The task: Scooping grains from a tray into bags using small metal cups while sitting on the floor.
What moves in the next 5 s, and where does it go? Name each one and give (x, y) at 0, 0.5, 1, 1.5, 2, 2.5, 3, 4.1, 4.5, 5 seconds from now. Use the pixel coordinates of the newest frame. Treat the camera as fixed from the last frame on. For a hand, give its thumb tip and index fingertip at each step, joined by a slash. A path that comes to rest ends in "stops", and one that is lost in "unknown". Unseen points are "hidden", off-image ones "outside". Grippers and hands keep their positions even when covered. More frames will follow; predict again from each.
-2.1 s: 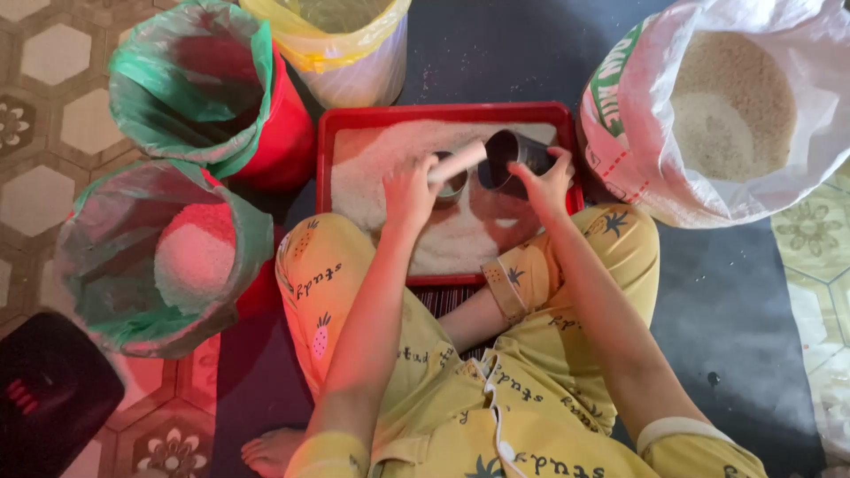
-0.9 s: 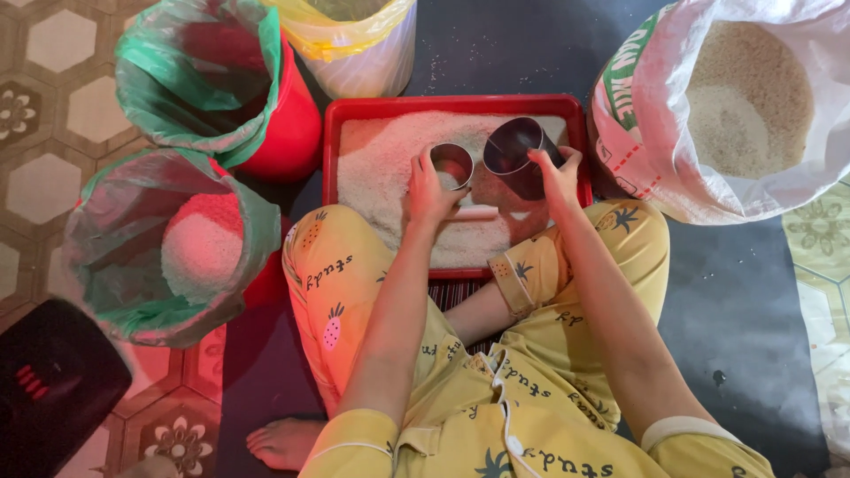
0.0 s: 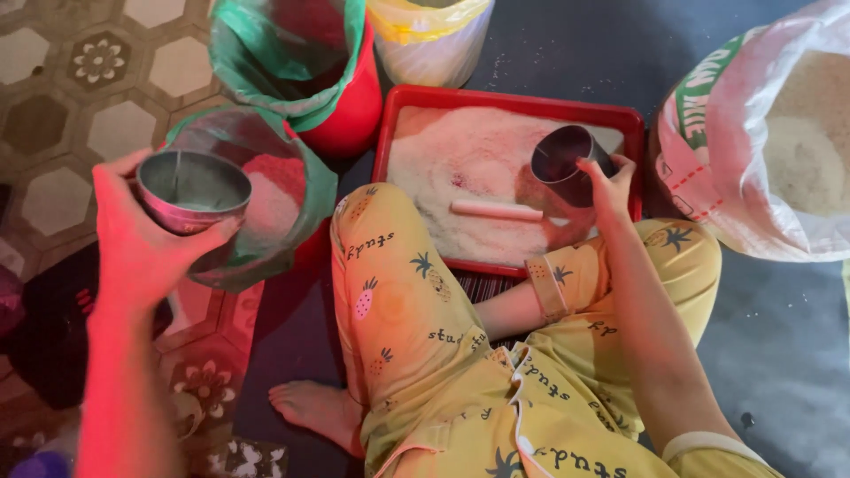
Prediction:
small steel cup: (193, 193) (161, 213) (146, 191) (303, 122) (485, 147) (459, 141) (507, 154) (491, 171) (481, 149) (513, 172)
left hand: (231, 226)/(146, 159) (184, 254)/(140, 180) (163, 223)/(153, 158) (325, 165)/(284, 71) (507, 149)/(475, 140) (477, 163)/(468, 154) (505, 181)/(502, 171) (515, 180)/(503, 181) (494, 158)/(486, 153) (514, 193)/(520, 195)
right hand: (586, 162)/(609, 156) (585, 163)/(611, 155) (582, 161)/(609, 152) (576, 166)/(606, 155) (545, 193)/(585, 158) (549, 187)/(586, 148) (551, 186)/(592, 149) (531, 197)/(571, 161) (575, 164)/(607, 164) (579, 165)/(625, 152)

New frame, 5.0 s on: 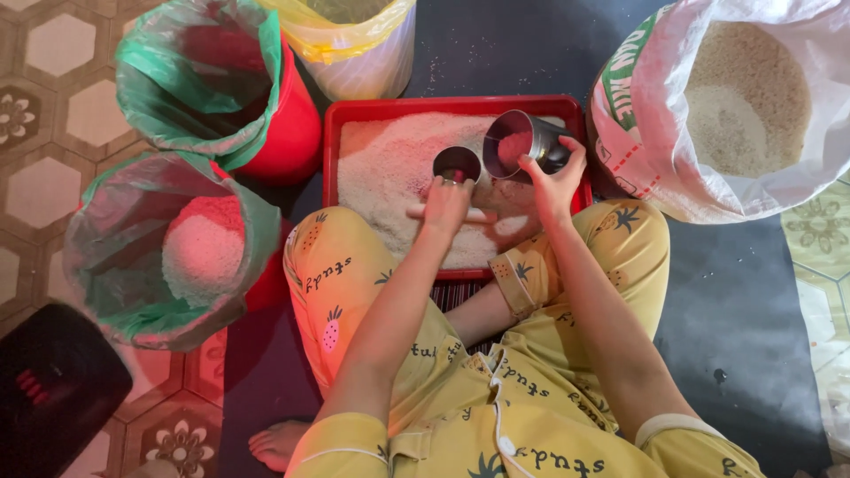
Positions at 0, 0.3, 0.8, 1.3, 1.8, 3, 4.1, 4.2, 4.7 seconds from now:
small steel cup: (457, 169) (458, 165) (454, 172) (454, 172) (454, 172) (457, 167) (460, 131) (432, 113) (245, 157)
large dark metal cup: (523, 145) (522, 139) (490, 114) (528, 152) (533, 158) (535, 156) (531, 166) stops
pale leveling stick: (467, 215) (467, 215) (467, 215) (458, 215) (453, 196) (459, 220) stops
left hand: (462, 188)/(468, 189) (466, 185)/(468, 185) (420, 197)/(428, 202) (438, 213)/(437, 208) (436, 211)/(431, 197) (476, 195)/(435, 141) (422, 128)/(432, 138) (446, 163)/(430, 161) (439, 181)/(418, 172)
right hand: (518, 155)/(560, 136) (497, 164)/(544, 127) (474, 160)/(492, 122) (500, 182)/(540, 142) (502, 176)/(544, 145) (504, 179)/(545, 148) (439, 168)/(489, 90) (423, 160)/(457, 69) (225, 176)/(183, 176)

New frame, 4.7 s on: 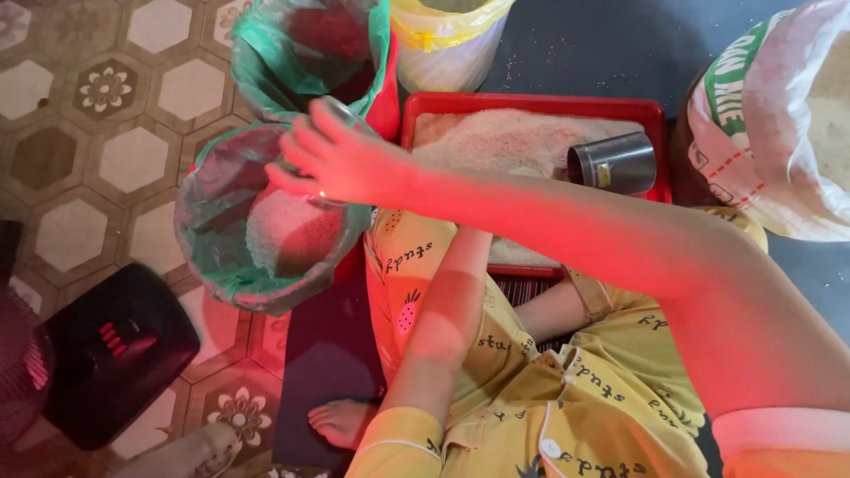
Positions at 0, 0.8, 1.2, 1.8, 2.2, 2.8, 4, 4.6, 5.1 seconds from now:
small steel cup: (332, 139) (464, 99) (498, 192) (481, 163) (490, 173) (484, 163) (520, 175) stops
large dark metal cup: (612, 165) (612, 165) (612, 165) (594, 170) (605, 169) (593, 166) (628, 135) (625, 143) (601, 163)
left hand: (493, 180)/(471, 169) (492, 180)/(484, 187) (511, 174)/(487, 181) (478, 160)/(472, 161) (498, 175)/(492, 172) (485, 157)/(478, 158) (461, 177)/(449, 170) (470, 181)/(452, 177) (472, 181)/(454, 177)
right hand: (305, 157)/(272, 154) (479, 129)/(450, 53) (489, 229)/(500, 174) (541, 201)/(597, 151) (546, 203)/(593, 154) (551, 181)/(607, 153) (552, 186)/(609, 132) (563, 184)/(612, 137) (619, 169)/(609, 170)

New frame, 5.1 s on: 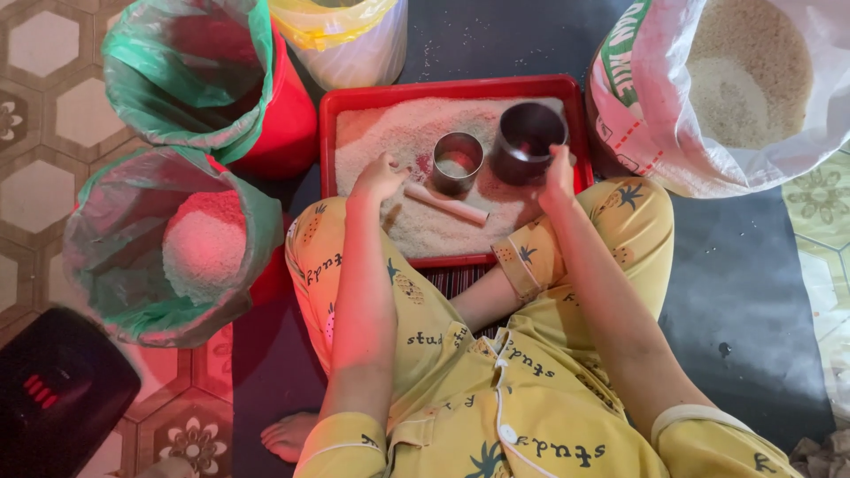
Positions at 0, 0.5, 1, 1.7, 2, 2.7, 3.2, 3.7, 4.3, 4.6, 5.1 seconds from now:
small steel cup: (457, 161) (457, 161) (457, 161) (457, 161) (457, 161) (455, 162) (455, 148) (288, 110) (216, 129) (329, 81) (427, 179)
pale leveling stick: (446, 203) (440, 199) (431, 200) (473, 130) (464, 136) (435, 217) stops
left hand: (413, 172)/(397, 169) (416, 169)/(400, 166) (415, 171)/(402, 168) (410, 167)/(399, 166) (411, 167)/(399, 167) (416, 186)/(417, 160) (422, 173)/(433, 159) (432, 179)/(438, 167) (413, 168)/(408, 163) (423, 160)/(415, 161) (427, 150)/(429, 158)
right hand: (557, 142)/(550, 145) (457, 209)/(456, 197) (448, 215)/(443, 203) (486, 158)/(492, 145) (478, 165)/(483, 145) (432, 188)/(474, 145) (432, 173)/(471, 129) (318, 140)/(265, 64) (207, 145)/(166, 158) (352, 96)/(300, 31) (429, 211)/(430, 151)

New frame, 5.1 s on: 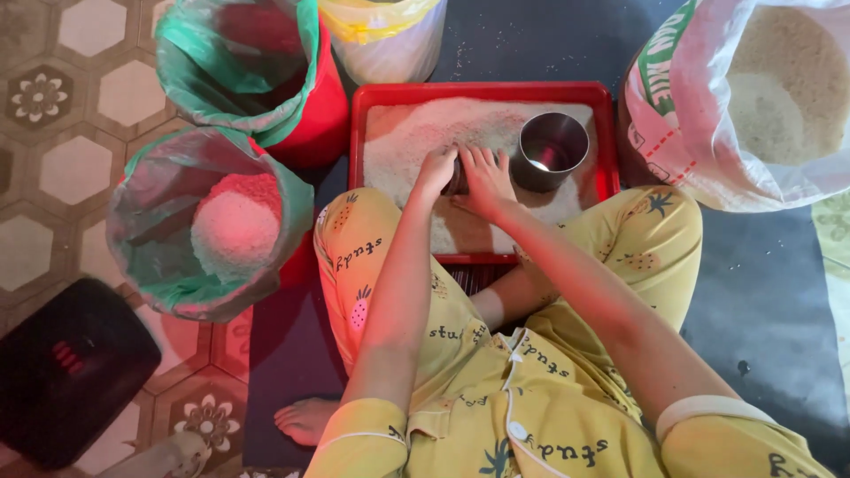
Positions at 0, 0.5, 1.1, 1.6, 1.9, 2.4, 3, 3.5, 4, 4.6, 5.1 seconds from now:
small steel cup: (456, 174) (434, 171) (435, 172) (445, 168) (443, 168) (445, 170) (444, 166) (445, 160) (454, 157) (456, 138) (484, 152)
large dark metal cup: (551, 149) (551, 149) (551, 149) (554, 148) (577, 169) (534, 166) (522, 152) (526, 150) (544, 141) (542, 139) (553, 132)
pale leveling stick: (464, 204) (476, 206) (437, 109) (421, 115) stops
left hand: (456, 145)/(457, 154) (418, 150)/(417, 152) (418, 159)/(418, 161) (439, 157)/(430, 155) (435, 158)/(428, 156) (437, 159)/(430, 156) (436, 157)/(428, 153) (436, 151)/(431, 148) (473, 166)/(471, 160) (446, 132)/(437, 129) (490, 173)/(497, 173)
right hand: (456, 205)/(461, 145) (495, 209)/(502, 203) (460, 116)/(461, 84) (547, 177)/(551, 171) (562, 193)/(572, 188) (544, 172)/(549, 174) (522, 157)/(553, 124) (504, 167)/(539, 124) (502, 170)/(547, 130) (551, 134)/(578, 138) (551, 136)/(593, 131)

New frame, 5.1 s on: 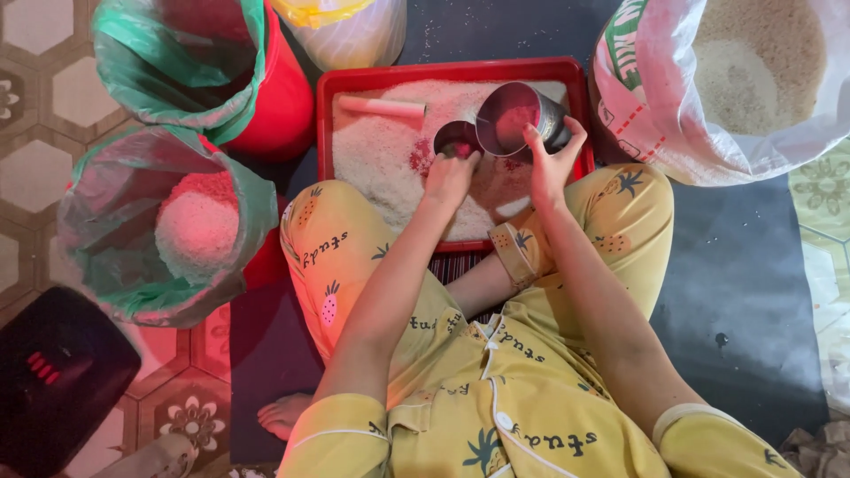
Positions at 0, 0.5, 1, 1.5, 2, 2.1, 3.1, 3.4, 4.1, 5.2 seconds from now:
large dark metal cup: (521, 122) (506, 99) (476, 107) (532, 134) (534, 140) (533, 139) (527, 130) (527, 131) (529, 131) (541, 150)
pale leveling stick: (381, 108) (381, 108) (381, 108) (382, 109) (388, 122) (391, 126) (442, 115) (461, 135) (468, 188) hidden
left hand: (466, 164)/(473, 163) (444, 152)/(443, 130) (411, 130)/(403, 121) (400, 128)/(389, 111) (381, 115)/(384, 113) (382, 116)/(387, 112) (444, 127)/(436, 111) (458, 145)/(454, 131) (477, 174)/(436, 121) (509, 165)/(450, 104)
right hand: (524, 124)/(567, 117) (477, 140)/(522, 92) (467, 152)/(479, 111) (513, 139)/(565, 113) (557, 130)/(576, 147) (556, 130)/(576, 147) (549, 117)/(570, 134) (551, 119)/(571, 135) (552, 119)/(571, 137) (455, 175)/(505, 114)

